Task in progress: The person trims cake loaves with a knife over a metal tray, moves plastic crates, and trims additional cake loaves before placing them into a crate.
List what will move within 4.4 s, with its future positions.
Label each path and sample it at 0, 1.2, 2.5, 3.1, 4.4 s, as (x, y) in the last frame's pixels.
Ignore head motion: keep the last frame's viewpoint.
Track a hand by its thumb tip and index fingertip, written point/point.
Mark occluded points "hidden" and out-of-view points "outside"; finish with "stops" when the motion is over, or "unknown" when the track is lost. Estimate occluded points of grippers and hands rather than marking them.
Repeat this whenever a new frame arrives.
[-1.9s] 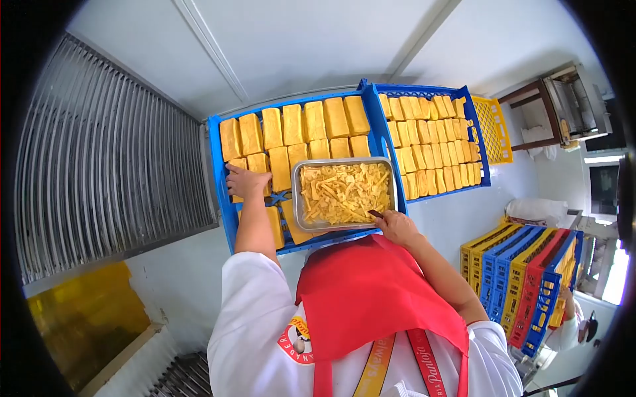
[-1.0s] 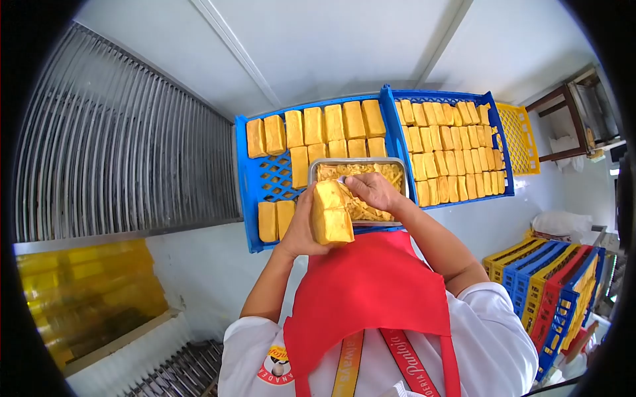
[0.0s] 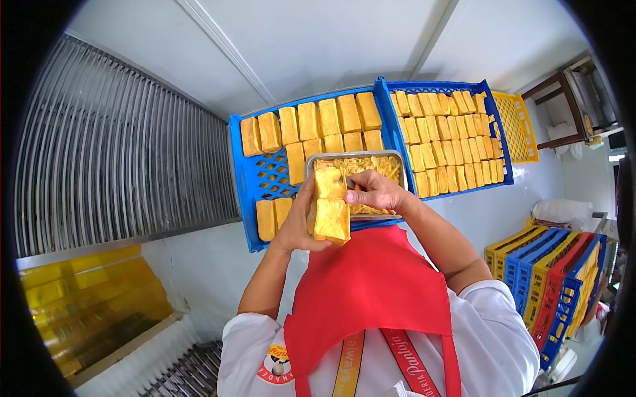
orange-handled knife: (358, 188) (355, 186) (396, 214) (373, 201) (373, 195)
pair of yellow cake loaves: (330, 205) (337, 209) (333, 202) (340, 193) (334, 179)
left hand: (330, 242)/(319, 173) (338, 232)/(324, 180) (334, 210)/(330, 171) (345, 221)/(325, 160) (354, 197)/(306, 163)
right hand: (343, 198)/(353, 201) (349, 185)/(361, 208) (369, 182)/(374, 198) (356, 218)/(364, 210) (351, 202)/(370, 202)

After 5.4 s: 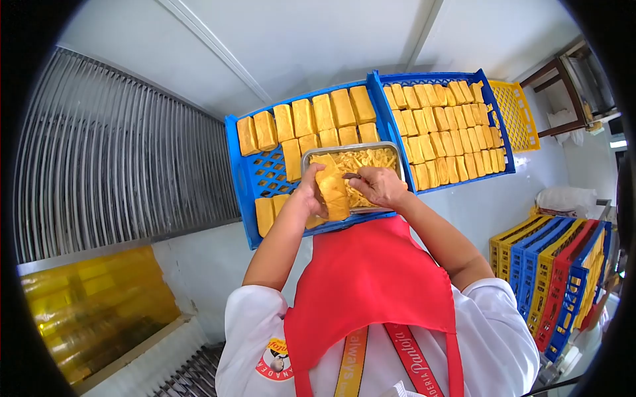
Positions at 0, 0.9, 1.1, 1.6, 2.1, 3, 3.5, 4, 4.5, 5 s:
orange-handled knife: (358, 178) (376, 178) (377, 174) (377, 178) (372, 175) (378, 179) (365, 183) (359, 189) (410, 204) (421, 206)
pair of yellow cake loaves: (331, 189) (334, 190) (334, 190) (330, 180) (330, 179) (333, 173) (331, 173) (310, 161) (262, 171) (266, 170)
left hand: (324, 164)/(342, 177) (326, 162)/(345, 179) (328, 162)/(346, 179) (320, 156)/(341, 169) (316, 152)/(341, 164) (315, 150)/(340, 160) (305, 165)/(330, 154) (300, 156)/(302, 146) (279, 170)/(251, 154) (309, 147)/(279, 147)
right hand: (349, 189)/(365, 184) (346, 187)/(361, 184) (348, 181)/(361, 177) (349, 187)/(365, 185) (350, 206)/(361, 178) (349, 204)/(364, 186) (347, 196)/(367, 185) (351, 199)/(367, 195) (389, 202)/(397, 191) (395, 213)/(397, 211)

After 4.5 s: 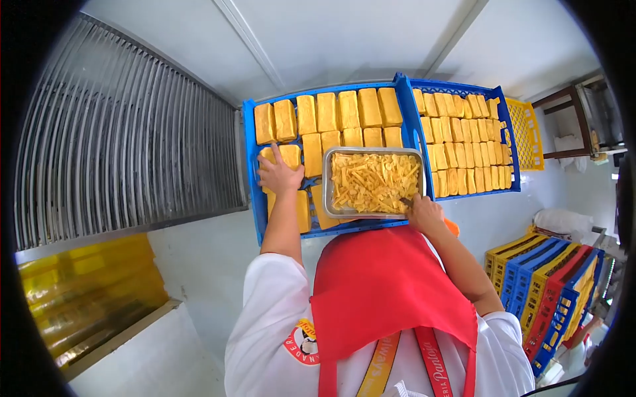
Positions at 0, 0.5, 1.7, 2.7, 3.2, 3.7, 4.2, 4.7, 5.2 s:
orange-handled knife: (429, 214) (438, 217) (436, 214) (392, 203) (411, 201) (396, 208) (402, 190) (395, 192) (386, 187)
metal tray of cake trimmings: (374, 183) (374, 184) (370, 195) (389, 192) stops
pair of yellow cake loaves: (320, 149) (321, 144) (306, 119) (362, 190) (375, 194) (376, 196) (377, 198) (388, 204) (370, 211)
left hand: (299, 165)/(270, 145) (333, 145)/(299, 140) (327, 138)/(269, 108) (360, 220)/(340, 156) (373, 223)/(357, 158) unknown
right hand: (409, 210)/(418, 201) (412, 221)/(414, 220) (408, 224)/(414, 221) (382, 223)/(393, 215) (383, 232)/(396, 202) (382, 221)/(395, 212) (387, 215)/(400, 194) (389, 201)/(399, 199) (386, 185)/(387, 193)

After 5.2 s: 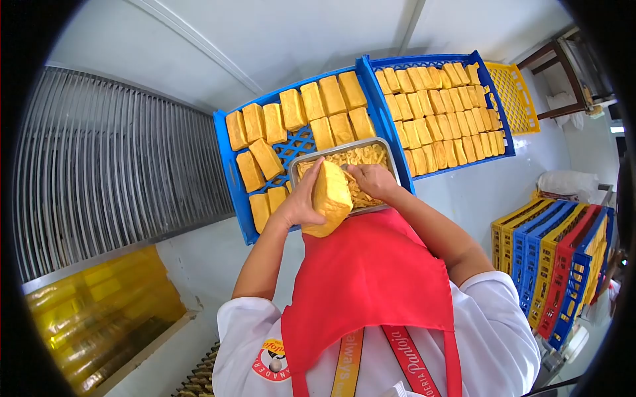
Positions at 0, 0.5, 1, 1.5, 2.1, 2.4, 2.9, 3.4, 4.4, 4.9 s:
orange-handled knife: (351, 172) (369, 145) (354, 129) (340, 154) (359, 172) (357, 169) (361, 166) (363, 167) (367, 161) (360, 161)
pair of yellow cake loaves: (329, 198) (311, 187) (308, 195) (318, 188) (323, 189) (323, 189) (324, 191) (327, 188) (329, 182) (326, 179)
left hand: (325, 217)/(322, 158) (294, 171)/(319, 171) (279, 183)/(308, 174) (295, 168)/(324, 170) (308, 164)/(334, 175) (304, 164)/(330, 177) (307, 163)/(332, 179) (313, 162)/(335, 177) (314, 157)/(332, 171) (309, 152)/(330, 163)
right hand: (348, 170)/(355, 178) (361, 150)/(364, 145) (343, 136)/(344, 129) (338, 157)/(346, 154) (335, 200)/(345, 177) (330, 181)/(345, 173) (334, 172)/(348, 169) (334, 180)/(349, 174) (338, 168)/(355, 165) (341, 165)/(355, 166)

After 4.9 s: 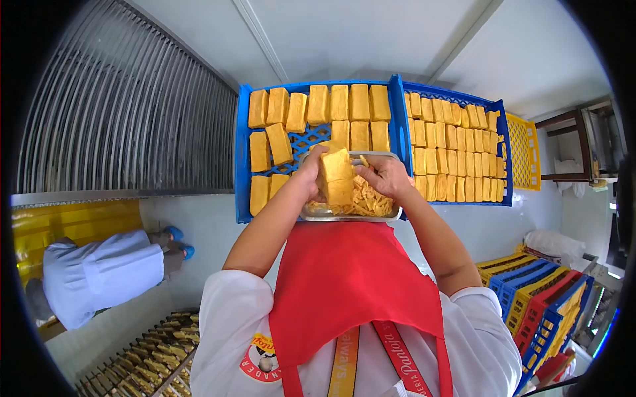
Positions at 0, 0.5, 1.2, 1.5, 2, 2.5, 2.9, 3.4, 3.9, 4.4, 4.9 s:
orange-handled knife: (376, 169) (366, 183) (385, 186) (389, 185) (376, 195) (416, 203) (411, 196) (438, 215) (469, 222) (448, 209) (403, 183)
metal tray of cake trimmings: (350, 185) (350, 185) (350, 185) (350, 185) (350, 185) (349, 186) (350, 186) (373, 181) (433, 145) (394, 147) (350, 139)
pair of yellow cake loaves: (337, 178) (331, 173) (335, 173) (338, 172) (336, 171) (267, 129) (264, 134) (264, 130) (301, 142) (298, 147) (298, 147)
pair of yellow cake loaves: hidden hidden hidden hidden hidden (292, 182) (292, 182) (292, 182) (292, 182) (310, 183) (295, 186)
left hand: (329, 147)/(345, 164) (321, 146)/(340, 163) (325, 148)/(345, 163) (325, 145)/(346, 161) (321, 146)/(341, 161) (274, 128)/(240, 121) (265, 126)/(250, 124) (265, 125)/(256, 120) (320, 151)/(290, 129) (332, 187)/(294, 175) (325, 197)/(286, 173)
right hand: (358, 167)/(369, 173) (349, 205)/(366, 184) (346, 208)/(366, 187) (347, 206)/(369, 185) (346, 208)/(364, 200) (399, 195)/(405, 188) (400, 190)/(408, 183) (423, 196)/(425, 196) (472, 192)/(474, 193) (442, 178)/(443, 180) (391, 158)/(393, 160)

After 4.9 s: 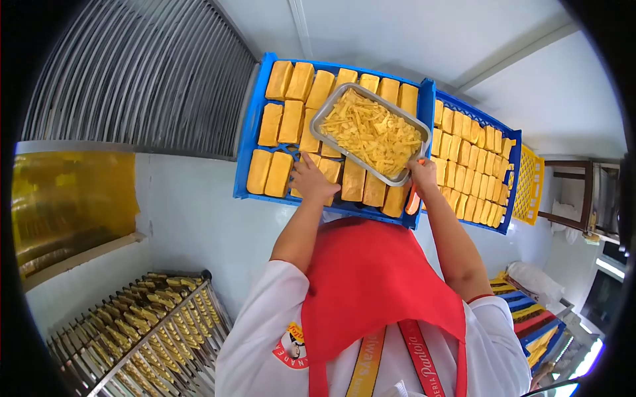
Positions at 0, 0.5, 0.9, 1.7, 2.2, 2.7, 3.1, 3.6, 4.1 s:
orange-handled knife: (415, 191) (412, 211) (406, 169) (382, 187) (374, 191) (393, 183) (391, 185) (390, 200) (399, 162)
metal tray of cake trimmings: (371, 133) (376, 151) stops
pair of yellow cake loaves: (317, 177) (330, 150) (440, 183) (480, 163) (481, 156) (449, 151) (471, 174) (453, 180) (414, 165)
left hand: (333, 187)/(297, 153) (321, 123)/(340, 134) (374, 121)/(396, 140) (350, 121)/(373, 118) (345, 118)/(371, 126) (329, 118)/(357, 112) (334, 125)/(365, 121) (333, 127)/(360, 122) (363, 139)/(329, 112)
right hand: (409, 163)/(410, 165) (402, 188)/(409, 191) (406, 163)/(412, 171) (393, 148)/(376, 164) (390, 142)/(369, 164) (398, 152)/(386, 166) (395, 153)/(383, 164) (395, 152)/(382, 175) (403, 162)/(399, 172)

